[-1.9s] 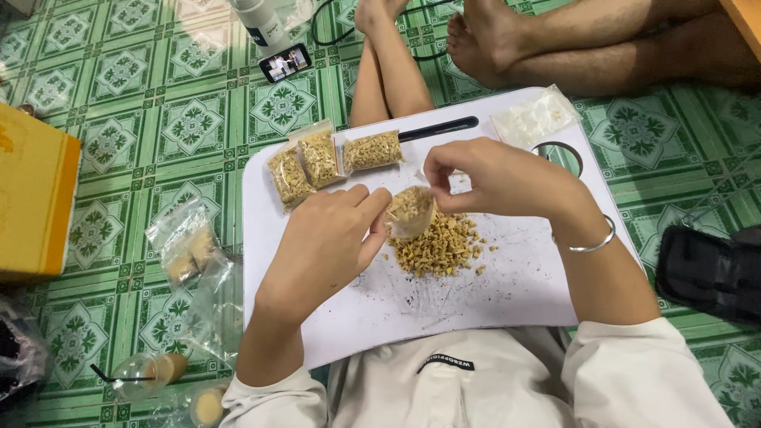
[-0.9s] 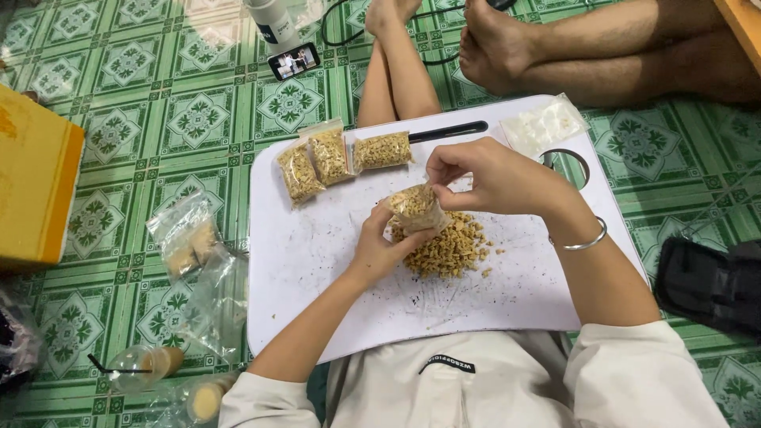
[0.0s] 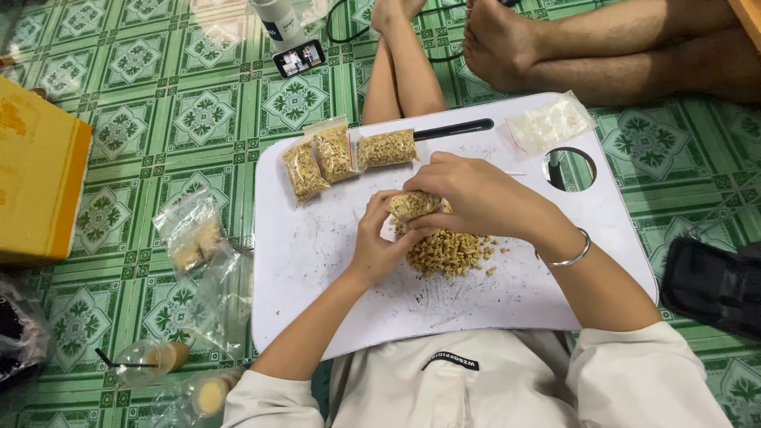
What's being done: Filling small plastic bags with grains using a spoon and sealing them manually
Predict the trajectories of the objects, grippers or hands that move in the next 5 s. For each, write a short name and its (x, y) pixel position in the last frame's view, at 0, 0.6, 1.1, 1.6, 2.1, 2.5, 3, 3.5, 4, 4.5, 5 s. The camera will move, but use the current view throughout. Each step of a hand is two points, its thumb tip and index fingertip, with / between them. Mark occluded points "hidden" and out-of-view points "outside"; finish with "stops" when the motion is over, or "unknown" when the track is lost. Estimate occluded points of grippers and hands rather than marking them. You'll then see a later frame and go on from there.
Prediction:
small clear zip bag: (416, 207) (411, 209) (417, 204) (423, 218) (414, 229) (414, 228) (417, 221) (429, 217) (428, 215) (420, 219) (417, 221)
left hand: (424, 227)/(418, 201) (421, 221)/(414, 212) (425, 223)/(413, 197) (434, 231)/(423, 203) (434, 235)/(418, 214) (429, 236)/(416, 215) (425, 231)/(416, 204) (413, 225)/(411, 206) (402, 214)/(405, 208) (391, 209)/(392, 210) (389, 216)/(391, 216)
right hand: (419, 230)/(414, 194) (391, 235)/(411, 168) (411, 220)/(415, 175) (433, 235)/(426, 199) (425, 247)/(417, 215) (425, 245)/(419, 214) (432, 233)/(426, 208) (448, 228)/(437, 204) (461, 204)/(452, 196) (442, 187)/(440, 191) (437, 201)/(440, 199)

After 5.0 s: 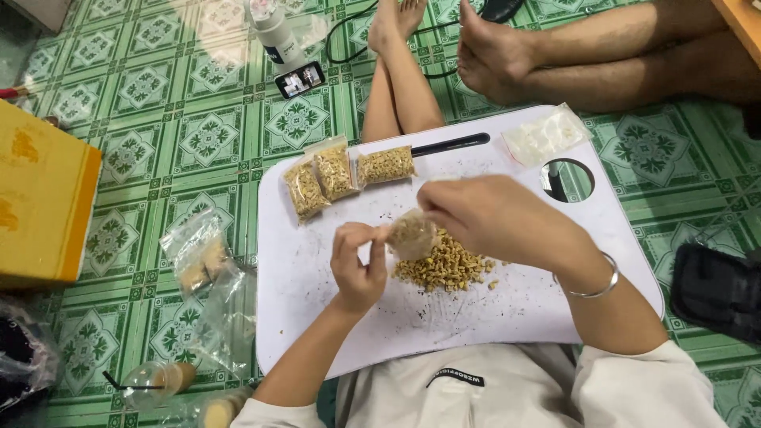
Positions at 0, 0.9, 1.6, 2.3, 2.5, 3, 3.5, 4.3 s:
small clear zip bag: (411, 234) (417, 231) (414, 235) (415, 226) (416, 227) (423, 228) (415, 217) (418, 220)
left hand: (385, 229)/(387, 230) (395, 233)/(397, 230) (385, 252)/(383, 219) (383, 250)/(379, 216) (382, 249)/(379, 216) (383, 252)/(381, 216) (381, 248)/(378, 217) (416, 240)/(393, 204)
right hand: (430, 215)/(433, 213) (419, 235)/(408, 212) (425, 220)/(415, 215) (432, 213)/(416, 211) (433, 208)/(418, 208) (439, 207)/(425, 208) (435, 200)/(412, 192) (430, 203)/(405, 193)

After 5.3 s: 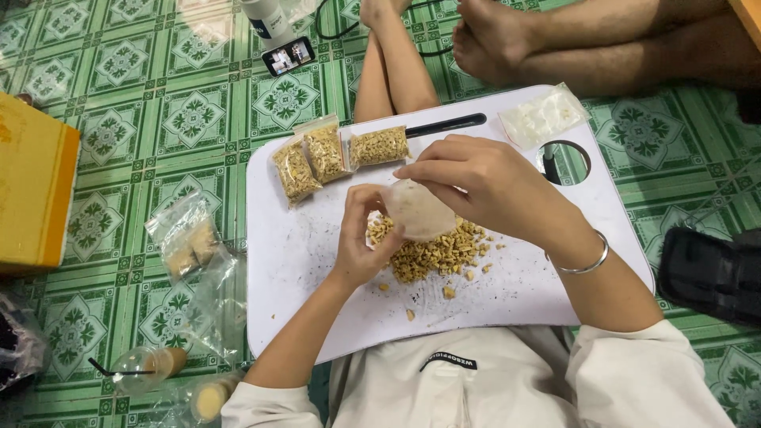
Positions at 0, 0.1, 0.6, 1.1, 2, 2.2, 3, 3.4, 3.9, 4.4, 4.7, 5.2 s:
small clear zip bag: (420, 210) (424, 215) (421, 207) (432, 185) (406, 222) (408, 218) (554, 62) (528, 119) (516, 130) (540, 117) stops
small zip bag of grains: (294, 170) (294, 170) (294, 170) (294, 170) (294, 170) (294, 170) (298, 165) (298, 167) (287, 171) (358, 177) (382, 182) (355, 171)
left hand: (406, 225)/(394, 196) (410, 224)/(402, 211) (418, 236)/(402, 210) (410, 220)/(408, 210) (431, 258)/(417, 194) (427, 258)/(406, 187) (312, 170)/(286, 147) (313, 177)/(285, 149) (308, 185)/(266, 155) (368, 196)/(339, 167) (384, 201)/(361, 169) (361, 190)/(336, 147)
right hand: (425, 183)/(402, 175) (426, 183)/(403, 175) (434, 176)/(412, 167) (449, 160)/(426, 149) (419, 206)/(398, 192) (423, 191)/(406, 187) (601, 53)/(599, 52) (539, 68)/(548, 35) (498, 88)/(517, 63) (411, 165)/(404, 142) (404, 176)/(401, 173) (368, 167)/(370, 166)

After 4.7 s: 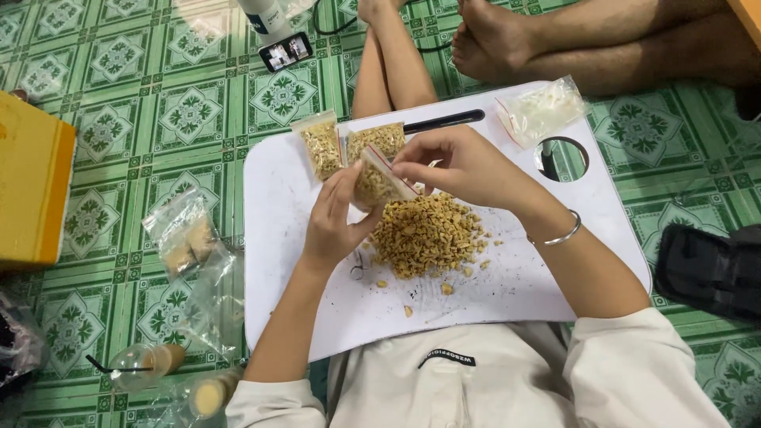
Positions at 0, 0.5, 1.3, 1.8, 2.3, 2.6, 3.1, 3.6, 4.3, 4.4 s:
small zip bag of grains: (380, 180) (354, 168) (349, 184) stops
left hand: (382, 199)/(360, 166) (359, 188)/(334, 144) (360, 195)/(351, 205) (360, 196)/(348, 208) (354, 188)/(350, 209) stops
right hand: (403, 174)/(399, 171) (366, 165)/(368, 163) (360, 172)/(358, 181) (357, 179)/(356, 188) (356, 175)/(353, 193) (356, 178)/(354, 195) stops

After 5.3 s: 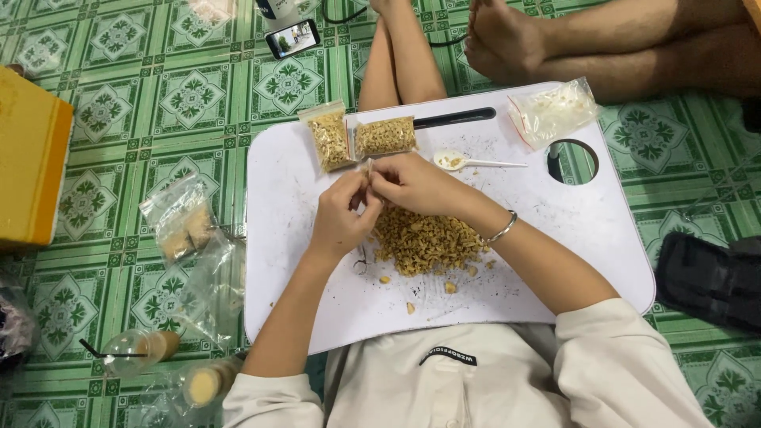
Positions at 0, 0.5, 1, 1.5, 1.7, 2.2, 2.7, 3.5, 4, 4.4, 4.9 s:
small zip bag of grains: (365, 187) (362, 184) (362, 189) (380, 206) (382, 204) (387, 215) (402, 217) (406, 208) (422, 212) (424, 197) (426, 191)
left hand: (372, 191)/(370, 204) (363, 178)/(362, 204) (397, 220)/(356, 160) (412, 222)/(389, 179) (404, 219)/(393, 181) (387, 243)/(388, 196) (363, 232)/(372, 202) (371, 212)/(385, 186) (418, 212)/(414, 180) (404, 187)/(437, 136) (400, 324)/(394, 326)
right hand: (369, 179)/(378, 200) (367, 177)/(372, 197) (378, 179)/(379, 192) (399, 190)/(402, 201) (407, 186)/(411, 198) (499, 135)/(492, 127) (482, 201)/(465, 183) (433, 213)/(417, 185) (431, 209)/(414, 185) (438, 199)/(416, 160) (436, 206)/(421, 167)

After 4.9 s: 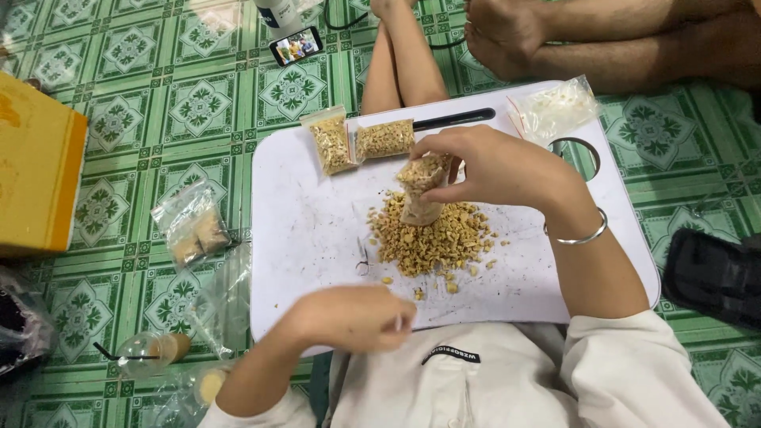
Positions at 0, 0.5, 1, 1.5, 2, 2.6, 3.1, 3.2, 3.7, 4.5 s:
left hand: (399, 321)/(393, 324) (388, 232)/(386, 207) (381, 191)/(384, 198) (372, 199)/(377, 202) (370, 181)/(387, 173) (368, 175)/(384, 175) (382, 171)/(388, 180) (382, 171)/(388, 181) (369, 170)/(374, 175) (379, 182)/(373, 197)
right hand: (432, 203)/(417, 164) (432, 204)/(418, 164) (457, 189)/(442, 179) (447, 173)/(446, 178) (446, 169)/(440, 169) (453, 165)/(447, 165) (452, 162)/(445, 165) (446, 166)/(441, 169) (447, 165)/(440, 164) (443, 168)/(440, 171)

